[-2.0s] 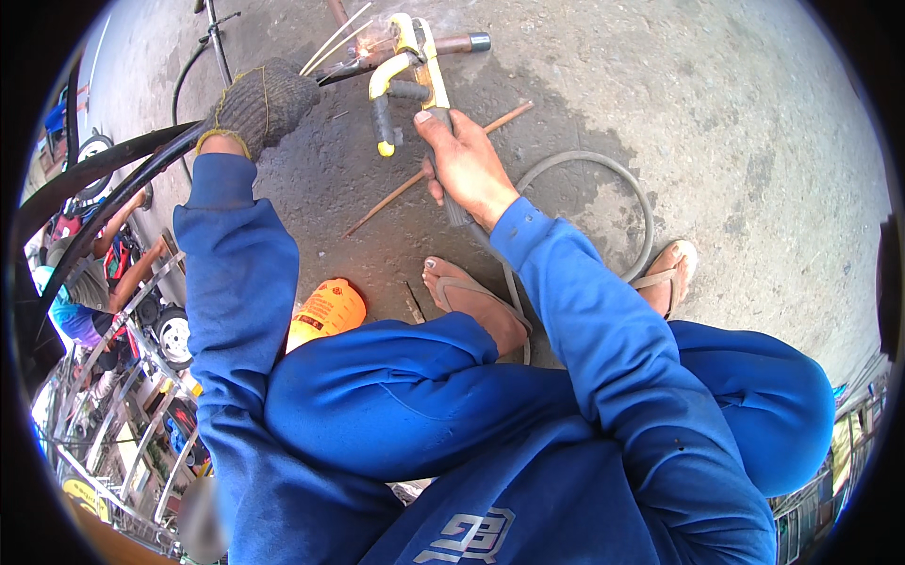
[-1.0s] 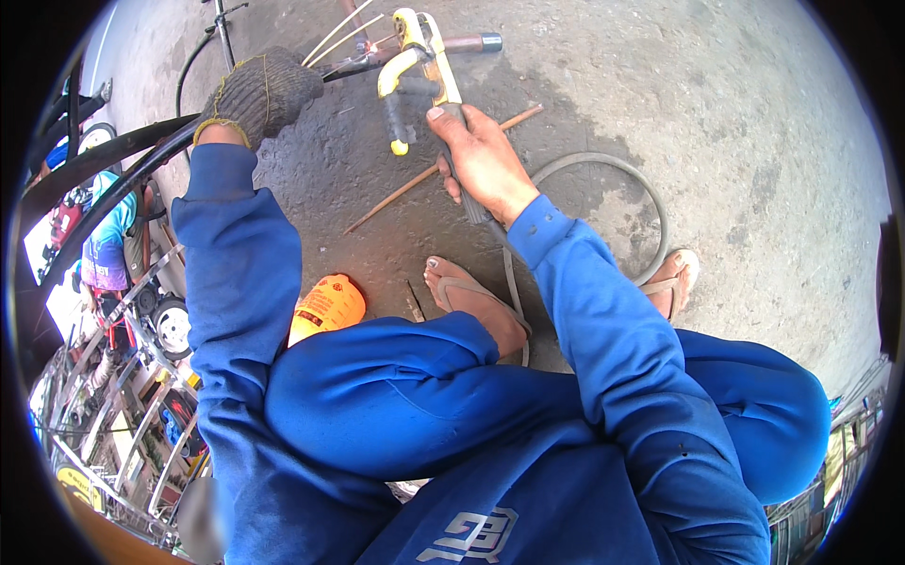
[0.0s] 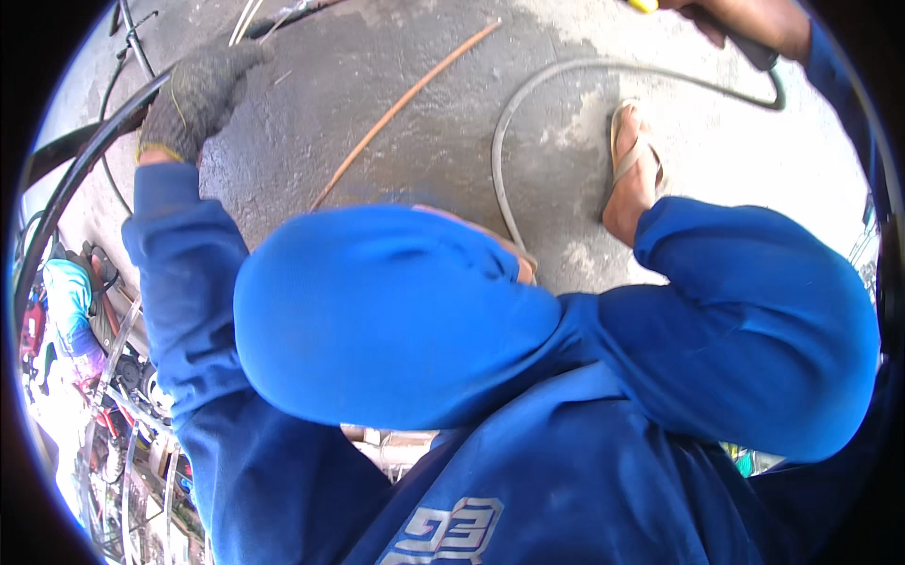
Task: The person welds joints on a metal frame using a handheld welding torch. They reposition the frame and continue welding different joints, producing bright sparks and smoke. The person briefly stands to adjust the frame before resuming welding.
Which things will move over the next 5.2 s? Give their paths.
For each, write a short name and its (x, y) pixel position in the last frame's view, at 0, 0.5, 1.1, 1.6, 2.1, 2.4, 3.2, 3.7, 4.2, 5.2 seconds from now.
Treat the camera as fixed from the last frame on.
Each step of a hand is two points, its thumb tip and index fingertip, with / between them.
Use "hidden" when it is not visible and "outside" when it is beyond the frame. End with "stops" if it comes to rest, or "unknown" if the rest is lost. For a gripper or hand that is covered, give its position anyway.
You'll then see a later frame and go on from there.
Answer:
yellow electrode holder with cable: (665, 4) outside outside outside outside outside (393, 5) (387, 5) (390, 7) (389, 15)
bunch of welding rods: (247, 17) (247, 36) (249, 47) (244, 41) (251, 37) (247, 40) (250, 46) (249, 38) stops
left hand: (265, 49)/(248, 71) (261, 97)/(261, 94) (251, 94)/(255, 110) (254, 68)/(255, 79) (261, 65)/(251, 93) (259, 69)/(254, 93) (250, 87)/(248, 101) (250, 76)/(256, 84) (258, 74)/(245, 103) (252, 71)/(235, 101)
right hand: (651, 6)/outside (438, 18)/(447, 34) (428, 13)/(438, 44) (424, 8)/(429, 40) (427, 11)/(437, 41) (424, 21)/(442, 47) (425, 29)/(442, 50) (419, 29)/(439, 51) (420, 35)/(435, 51) (420, 44)/(437, 58)

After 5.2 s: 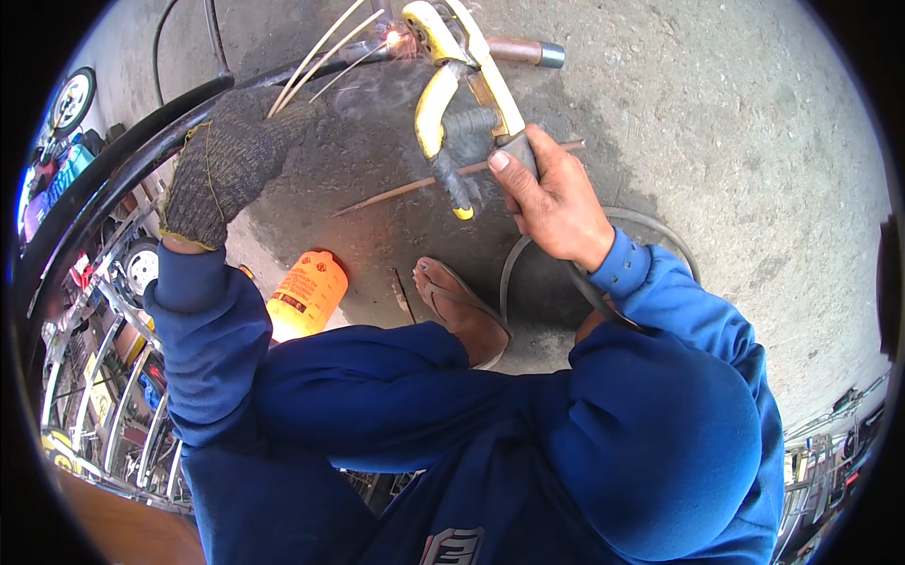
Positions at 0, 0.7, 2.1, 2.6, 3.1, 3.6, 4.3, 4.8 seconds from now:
yellow electrode holder with cable: (475, 96) (471, 97) (498, 84) (488, 89) (484, 81) (504, 65) (476, 77) (473, 77)
bunch of welding rods: (315, 59) (302, 70) (325, 46) (348, 59) (328, 35) (364, 4) outside outside
left hand: (312, 111)/(289, 125) (301, 114)/(285, 94) (319, 104)/(312, 85) (337, 122)/(326, 132) (340, 96)/(317, 97) (313, 57)/(288, 46) (277, 80)/(300, 67) (293, 73)/(308, 66)
right hand: (488, 159)/(502, 163) (486, 158)/(500, 163) (507, 146)/(511, 148) (499, 154)/(507, 160) (496, 139)/(504, 152) (520, 113)/(511, 138) (492, 121)/(479, 151) (489, 124)/(474, 148)

